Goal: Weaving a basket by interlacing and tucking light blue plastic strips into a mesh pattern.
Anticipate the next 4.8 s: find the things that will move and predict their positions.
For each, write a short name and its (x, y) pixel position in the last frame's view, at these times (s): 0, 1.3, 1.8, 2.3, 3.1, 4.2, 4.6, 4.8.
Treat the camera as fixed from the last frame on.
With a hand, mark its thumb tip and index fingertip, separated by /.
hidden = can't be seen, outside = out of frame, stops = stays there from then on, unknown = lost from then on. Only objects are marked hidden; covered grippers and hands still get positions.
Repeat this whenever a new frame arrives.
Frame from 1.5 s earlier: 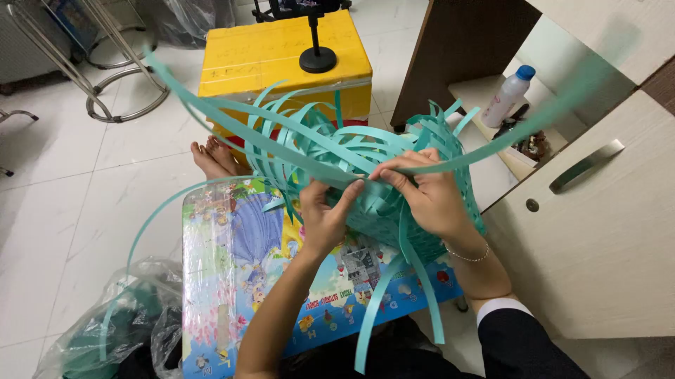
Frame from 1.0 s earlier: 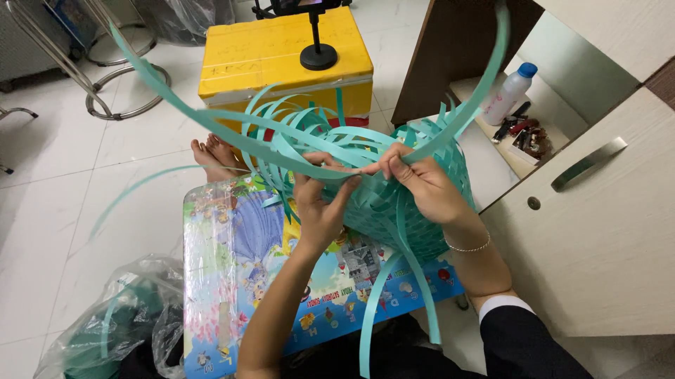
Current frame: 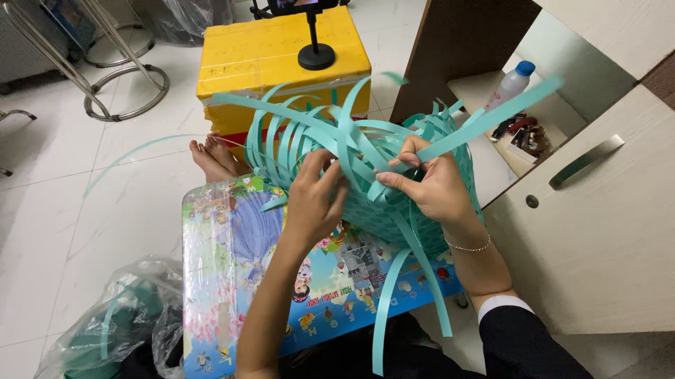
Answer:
left hand: (344, 176)/(344, 177) (356, 178)/(345, 171) (352, 174)/(345, 174) (359, 178)/(354, 179) (350, 186)/(355, 189) (363, 196)/(367, 199) (353, 200)/(357, 187) (348, 197)/(359, 186)
right hand: (377, 179)/(415, 173) (377, 178)/(398, 186) (374, 179)/(410, 187) (376, 187)/(412, 188) (381, 178)/(415, 176) (390, 196)/(421, 192) (398, 196)/(437, 192) (391, 195)/(431, 192)

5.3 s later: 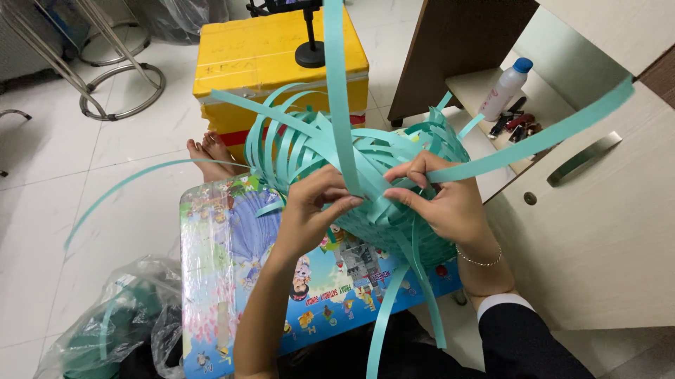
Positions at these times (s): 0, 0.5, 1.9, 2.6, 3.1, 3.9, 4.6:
left hand: (360, 197)/(361, 189) (364, 195)/(364, 189) (377, 214)/(368, 174) (369, 200)/(320, 135) (369, 198)/(334, 137) (371, 207)/(344, 150) (372, 196)/(370, 184)
right hand: (389, 191)/(424, 197) (389, 192)/(414, 193) (383, 204)/(389, 165) (404, 211)/(401, 200) (394, 200)/(398, 182) (387, 187)/(399, 175) (377, 197)/(390, 179)

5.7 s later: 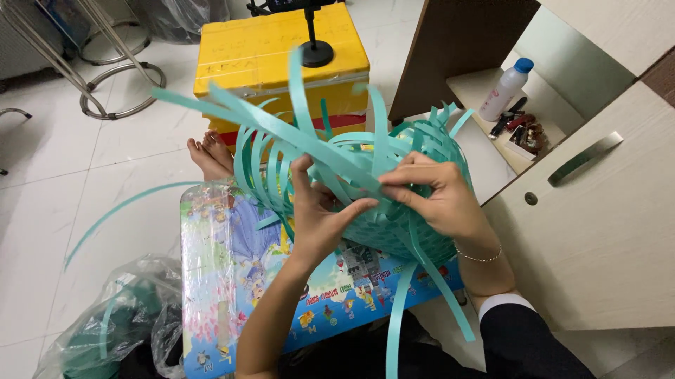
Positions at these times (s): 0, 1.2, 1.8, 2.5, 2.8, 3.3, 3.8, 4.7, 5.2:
left hand: (383, 198)/(321, 149) (370, 199)/(340, 150) (349, 189)/(356, 179) (354, 179)/(343, 158) (362, 182)/(348, 181) (363, 194)/(345, 189) (361, 190)/(338, 164) (363, 183)/(365, 184) (355, 172)/(348, 175)
right hand: (386, 190)/(376, 181) (370, 188)/(371, 184) (378, 182)/(381, 177) (371, 192)/(378, 193) (377, 191)/(382, 191) (373, 196)/(383, 196) (387, 174)/(388, 167) (381, 183)/(382, 171) (387, 177)/(391, 162)

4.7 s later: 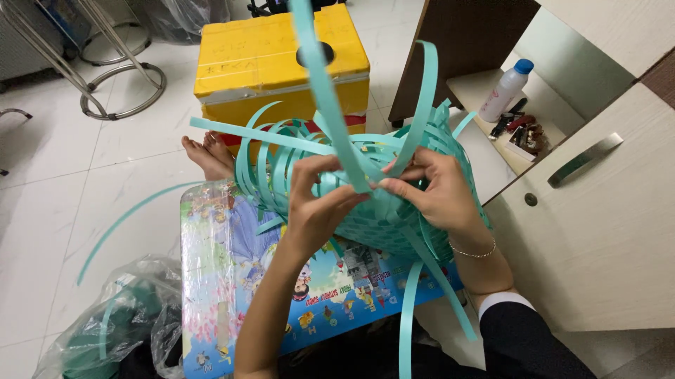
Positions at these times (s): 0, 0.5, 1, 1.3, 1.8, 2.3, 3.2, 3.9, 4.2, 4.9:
left hand: (365, 184)/(367, 185) (358, 172)/(350, 176) (351, 181)/(351, 175) (359, 178)/(365, 183) (358, 178)/(346, 158) (357, 184)/(351, 168) (367, 184)/(369, 177) (368, 177)/(371, 180) (373, 187)/(371, 181) (372, 198)/(364, 194)
right hand: (383, 184)/(384, 171) (389, 177)/(393, 162) (387, 191)/(394, 184) (380, 188)/(381, 181) (374, 177)/(378, 169) (377, 160)/(383, 154) (369, 180)/(373, 184) (376, 180)/(373, 170) (380, 178)/(371, 168) (372, 188)/(366, 188)

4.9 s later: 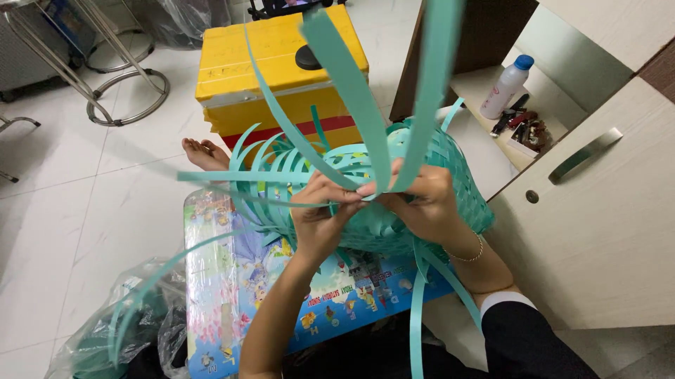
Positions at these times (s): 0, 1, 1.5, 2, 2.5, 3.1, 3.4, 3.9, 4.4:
left hand: (370, 201)/(362, 197) (372, 192)/(380, 186) (363, 193)/(371, 188) (350, 182)/(357, 178) (357, 186)/(372, 184) (374, 192)/(382, 182) (369, 191)/(376, 174) (374, 195)/(385, 192) (373, 201)/(383, 198)
right hand: (369, 191)/(363, 192) (413, 149)/(419, 166) (436, 139)/(430, 138) (417, 146)/(423, 139) (438, 143)/(441, 127) (443, 128)/(447, 108) (447, 117)/(530, 70) (420, 180)/(396, 168) (413, 189)/(417, 191)

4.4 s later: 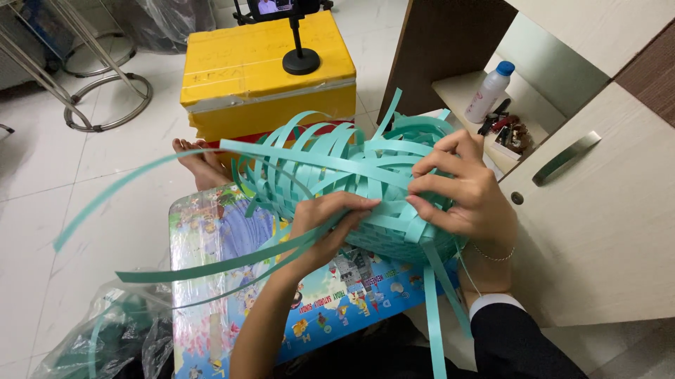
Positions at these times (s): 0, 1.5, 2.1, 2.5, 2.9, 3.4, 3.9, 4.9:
left hand: (364, 207)/(375, 205) (374, 216)/(368, 178) (378, 221)/(358, 168) (375, 225)/(323, 169) (368, 220)/(375, 204) (373, 201)/(314, 152) (378, 209)/(353, 167) (350, 221)/(357, 191)
right hand: (404, 195)/(408, 197) (387, 217)/(386, 210) (391, 202)/(385, 173) (398, 175)/(399, 173) (400, 165)/(405, 161) (393, 195)/(390, 182) (406, 186)/(380, 182) (393, 206)/(404, 201)

